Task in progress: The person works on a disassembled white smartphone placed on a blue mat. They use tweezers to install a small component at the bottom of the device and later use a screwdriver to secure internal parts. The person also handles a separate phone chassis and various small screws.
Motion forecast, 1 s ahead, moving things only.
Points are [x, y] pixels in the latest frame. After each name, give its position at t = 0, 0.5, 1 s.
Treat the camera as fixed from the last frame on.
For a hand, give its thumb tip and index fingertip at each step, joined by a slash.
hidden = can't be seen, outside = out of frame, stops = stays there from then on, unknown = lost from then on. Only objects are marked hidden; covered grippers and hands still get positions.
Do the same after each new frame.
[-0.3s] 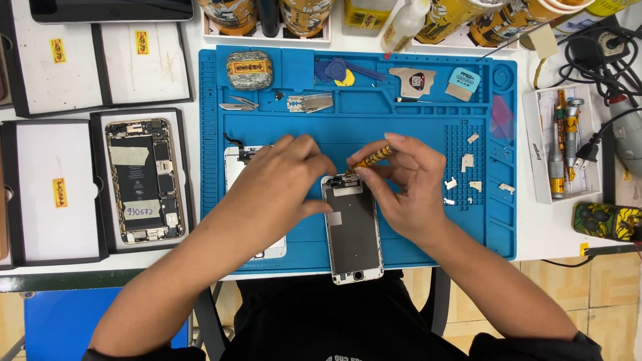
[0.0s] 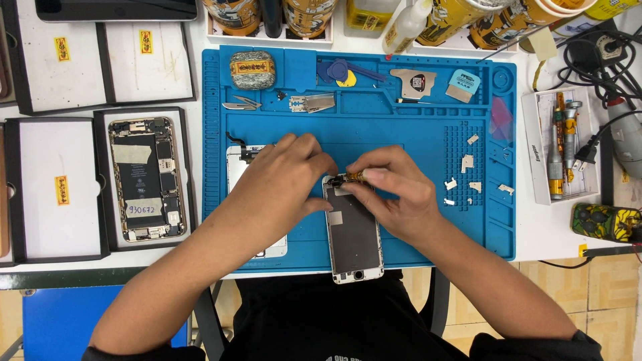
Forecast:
yellow and black patterned screwdriver: [355, 178] [363, 198] [365, 210]
left hand: [326, 212]/[330, 174] [312, 164]/[347, 106] [312, 164]/[354, 122]
right hand: [347, 189]/[370, 172] [368, 209]/[368, 189] [360, 214]/[362, 199]

